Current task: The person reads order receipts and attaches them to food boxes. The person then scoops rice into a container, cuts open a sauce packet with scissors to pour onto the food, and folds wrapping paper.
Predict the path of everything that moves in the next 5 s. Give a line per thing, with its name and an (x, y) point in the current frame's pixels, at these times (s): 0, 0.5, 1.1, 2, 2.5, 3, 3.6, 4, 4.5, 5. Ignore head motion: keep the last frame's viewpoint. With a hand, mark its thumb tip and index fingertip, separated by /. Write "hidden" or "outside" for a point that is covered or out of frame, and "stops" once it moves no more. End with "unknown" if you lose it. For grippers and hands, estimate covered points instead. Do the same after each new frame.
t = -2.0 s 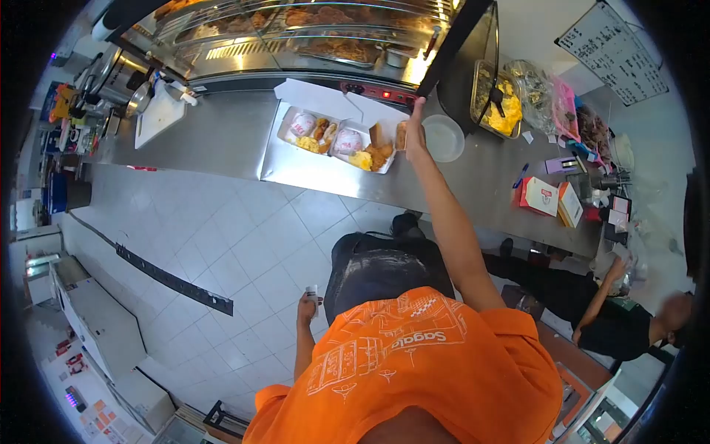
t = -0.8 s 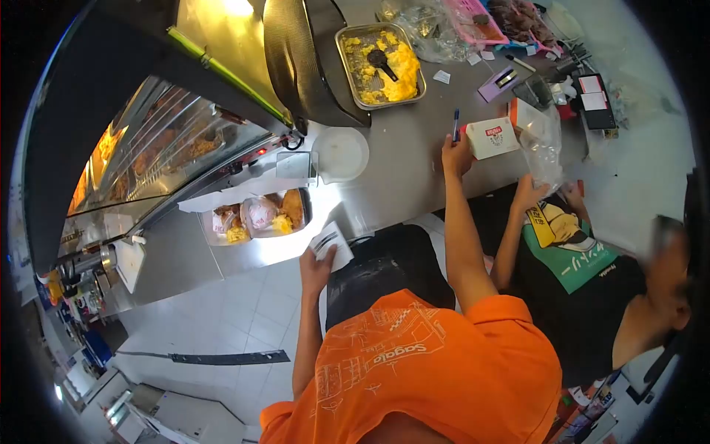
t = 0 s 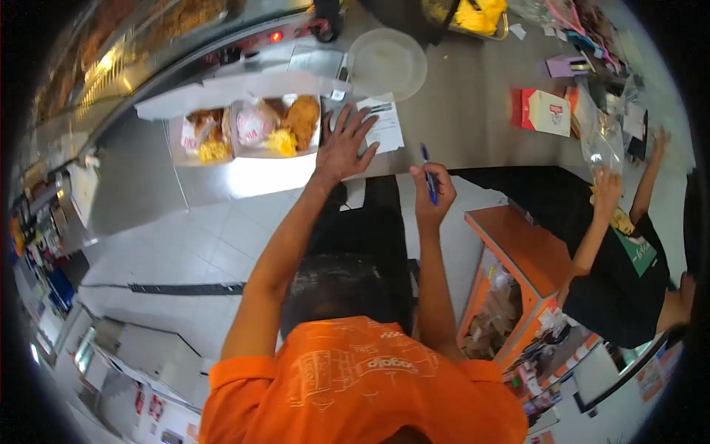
orange katsu takeaway box: (201, 135) (201, 135) (201, 135) (201, 135) (204, 134) (203, 133) (150, 171) stops
blue pen: (428, 174) (384, 157) (383, 166) (446, 82) stops
left hand: (376, 142)/(375, 114) (373, 147)/(374, 114) (372, 147)/(373, 114) (267, 132)/(262, 118) (166, 134)/(166, 128) (166, 147)/(167, 143) (261, 154)/(263, 102) (246, 153)/(239, 117) (236, 134)/(250, 138) (256, 140)/(250, 145)
right hand: (423, 167)/(421, 162) (384, 148)/(385, 136) (378, 159)/(378, 146) (374, 99)/(384, 64) (269, 96)/(256, 82) (274, 113)/(265, 99) (291, 147)/(275, 113) (286, 146)/(326, 106) (313, 123)/(321, 133) (311, 141)/(319, 113)

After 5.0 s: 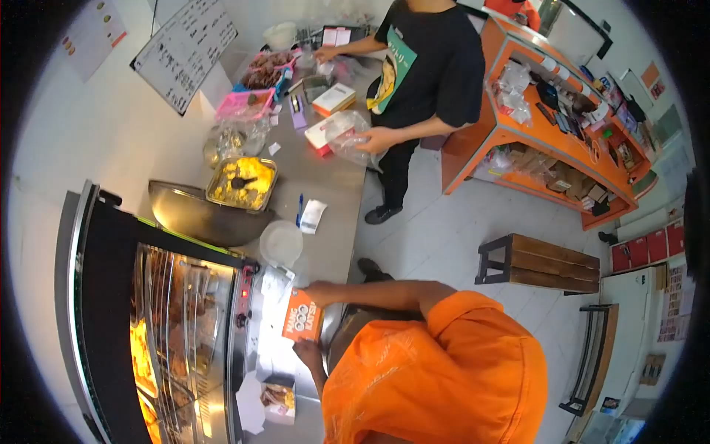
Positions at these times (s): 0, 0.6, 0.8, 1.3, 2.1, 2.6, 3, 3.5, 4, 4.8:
clear plastic bag with boxed order: (514, 107) (514, 107) (514, 107) (514, 107) (514, 107) (516, 107) (559, 104) (537, 31) (515, 24) hidden
left hand: (301, 334)/(305, 340) (314, 334)/(301, 327) (308, 338)/(303, 328) (309, 331)/(297, 332) (459, 184)/(454, 178) (466, 155)/(462, 153) (470, 180)/(467, 182) (505, 209)/(501, 210) (509, 256)/(508, 260) (484, 303)/(477, 305)
right hand: (315, 301)/(301, 290) (321, 297)/(317, 296) (330, 299)/(325, 295) (464, 242)/(463, 242) (526, 186)/(524, 186) (521, 109)/(516, 100) (566, 88)/(565, 90) (547, 17)/(546, 18) (521, 15)/(519, 15) (475, 178)/(469, 182)

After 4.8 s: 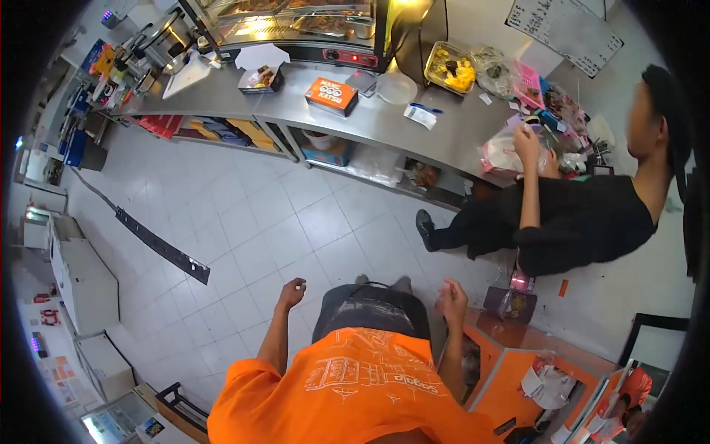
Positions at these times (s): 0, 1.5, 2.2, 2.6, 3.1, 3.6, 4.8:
white order receipt: (561, 431) (561, 431) (561, 431) (561, 431) (556, 433) (547, 432) (548, 440)
left hand: (305, 283)/(305, 278) (387, 252)/(389, 251) (476, 326)/(478, 324) (492, 331)/(493, 329) (486, 322)/(485, 319) (563, 412)/(563, 404) (562, 436)/(558, 436)
right hand: (448, 282)/(445, 278) (514, 379)/(514, 378) (525, 416)/(526, 415) (551, 443)/(550, 443) (549, 439)/(543, 437) (545, 436)/(541, 434) outside/(527, 443)

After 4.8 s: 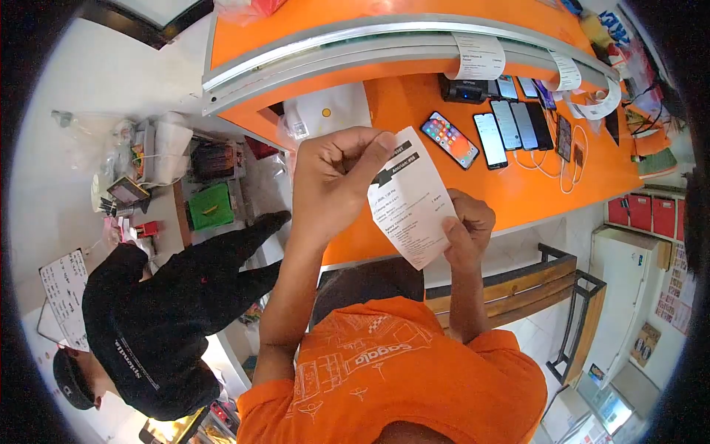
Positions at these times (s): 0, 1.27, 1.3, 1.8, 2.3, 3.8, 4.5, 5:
clear plastic bag with boxed order: (250, 7) (250, 7) (250, 7) (250, 7) (250, 7) (250, 7) (295, 9) (445, 168)
white order receipt: (410, 200) (381, 197) (380, 195) (416, 186) (414, 192) (278, 321) (271, 326) (240, 363)
white order receipt: (479, 55) (483, 92) (484, 101) (482, 160) (479, 162) (168, 231) hidden hidden
left hand: (389, 137)/(397, 141) (352, 176)/(364, 178) (352, 176)/(364, 176) (432, 197)/(429, 173) (448, 213)/(442, 187) (275, 319)/(277, 312) (264, 326)/(265, 321) (248, 361)/(225, 355)
right hand: (442, 217)/(442, 225) (494, 92)/(489, 95) (496, 102)/(490, 104) (491, 176)/(495, 192) (489, 180)/(494, 196) (145, 231)/(138, 232) outside (464, 107)/(486, 97)

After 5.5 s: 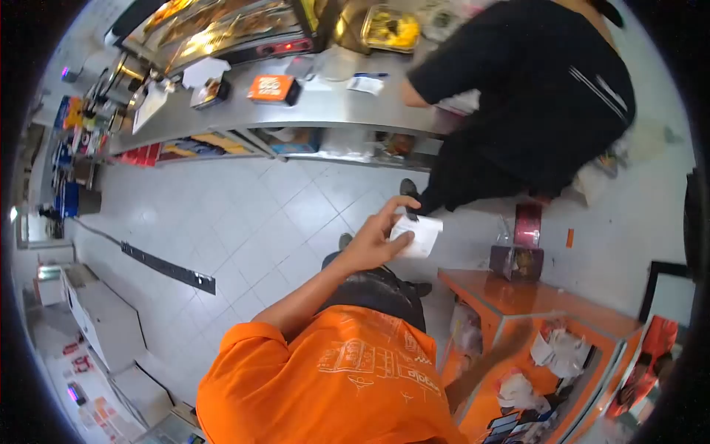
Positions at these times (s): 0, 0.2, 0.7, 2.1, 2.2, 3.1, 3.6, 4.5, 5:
white order receipt: (416, 235) (337, 224) (218, 133) hidden hidden hidden (248, 87) (246, 89) (243, 90)
purple tape dispenser: hidden hidden (374, 15) (487, 56) (488, 57) (418, 61) stops
left hand: (432, 245)/(438, 214) (328, 205)/(331, 179) (212, 136)/(216, 128) (281, 93)/(270, 71) (281, 92)/(270, 70) (281, 90)/(269, 68) (277, 95)/(263, 79) (276, 98)/(261, 82) (270, 98)/(256, 83)
right hand: (517, 319)/(524, 315) (351, 216)/(356, 201) (260, 103)/(266, 99) (477, 59)/(491, 75) (479, 60)/(492, 73) (417, 67)/(417, 73) (426, 73)/(425, 76) (289, 91)/(292, 97) (284, 99)/(292, 103)

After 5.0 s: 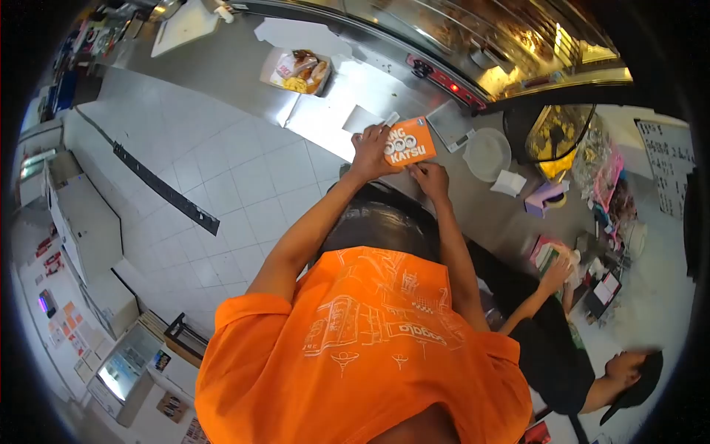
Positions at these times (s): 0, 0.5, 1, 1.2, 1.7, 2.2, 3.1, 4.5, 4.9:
orange katsu takeaway box: (407, 142) (397, 152) stops
orange katsu takeaway box: (297, 70) (297, 70) (297, 70) (297, 70) (297, 70) (297, 70) (304, 71) (354, 88) (357, 86)
white order receipt: (364, 120) (356, 105) (352, 106) (354, 92) (325, 84) outside hidden hidden hidden
left hand: (401, 164)/(389, 122) (316, 138)/(336, 77) (259, 138)/(327, 64) (263, 118)/(327, 58) (234, 75)/(232, 4) unknown
right hand: (412, 162)/(417, 169) (434, 172)/(435, 178) (429, 135)/(413, 121) (381, 140)/(358, 110) (303, 118)/(298, 104) unknown

